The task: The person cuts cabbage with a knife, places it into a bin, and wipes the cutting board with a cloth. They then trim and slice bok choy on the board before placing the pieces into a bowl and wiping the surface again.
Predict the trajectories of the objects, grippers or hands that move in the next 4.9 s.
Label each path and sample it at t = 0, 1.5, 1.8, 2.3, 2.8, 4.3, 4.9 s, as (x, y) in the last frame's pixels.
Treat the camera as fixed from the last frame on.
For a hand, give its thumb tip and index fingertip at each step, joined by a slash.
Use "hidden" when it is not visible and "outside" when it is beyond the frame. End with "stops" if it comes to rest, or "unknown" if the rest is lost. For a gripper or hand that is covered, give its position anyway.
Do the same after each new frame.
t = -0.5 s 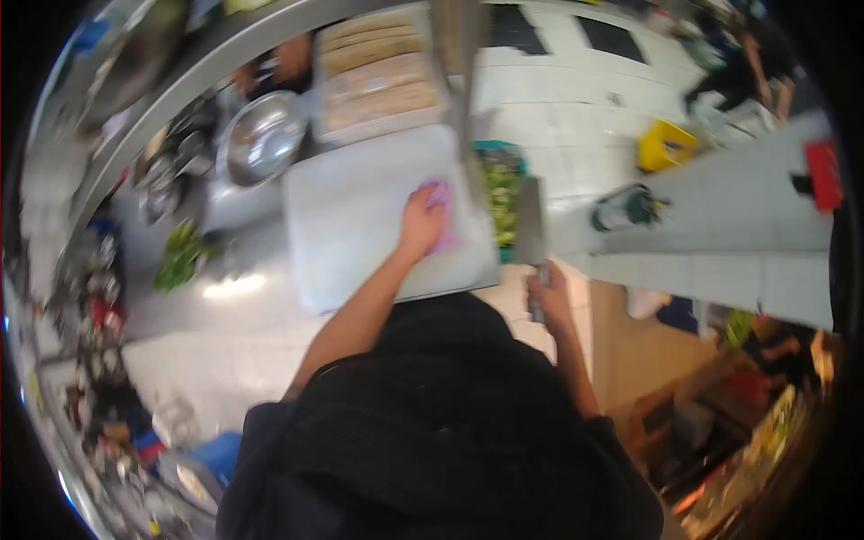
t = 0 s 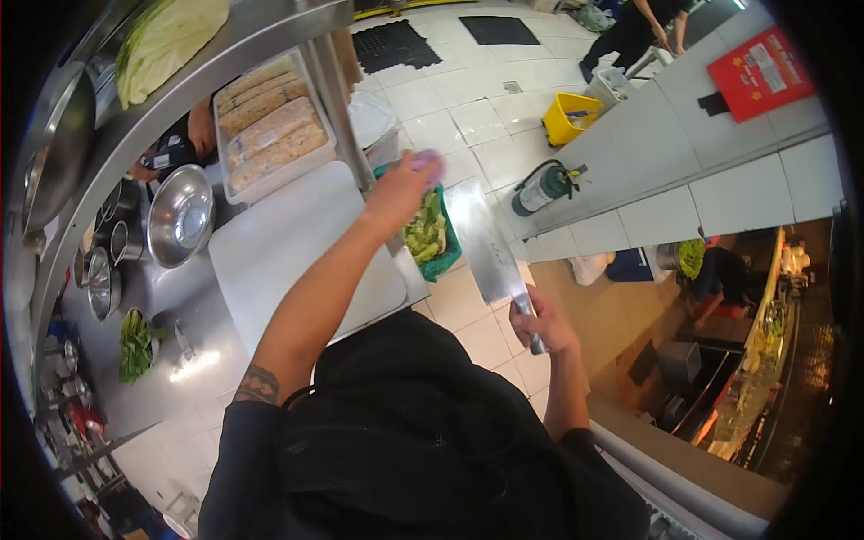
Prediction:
purple cloth: (428, 166) (308, 300) (195, 400) (189, 306) (243, 342) (353, 219) (217, 344)
steel cleaver: (491, 259) (371, 243) (323, 229) (315, 235) stops
left hand: (416, 185)/(438, 160) (268, 294)/(290, 282) (174, 409)/(173, 395) (180, 319)/(162, 308) (227, 353)/(237, 345) (322, 228)/(309, 205) (213, 484)/(247, 458)
right hand: (513, 318)/(507, 295) (407, 287)/(413, 271) (359, 269)/(351, 245) (287, 373)/(285, 367) (276, 371)/(276, 372) (458, 240)/(452, 233) (346, 350)/(346, 340)

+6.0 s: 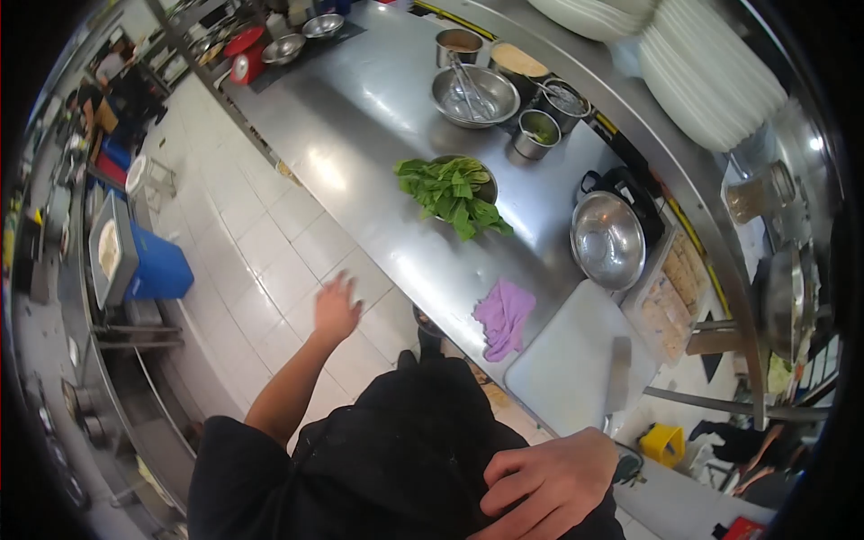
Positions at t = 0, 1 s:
left hand: (358, 300)/(351, 273) (442, 203)/(439, 203)
right hand: outside (688, 418)/(680, 429)

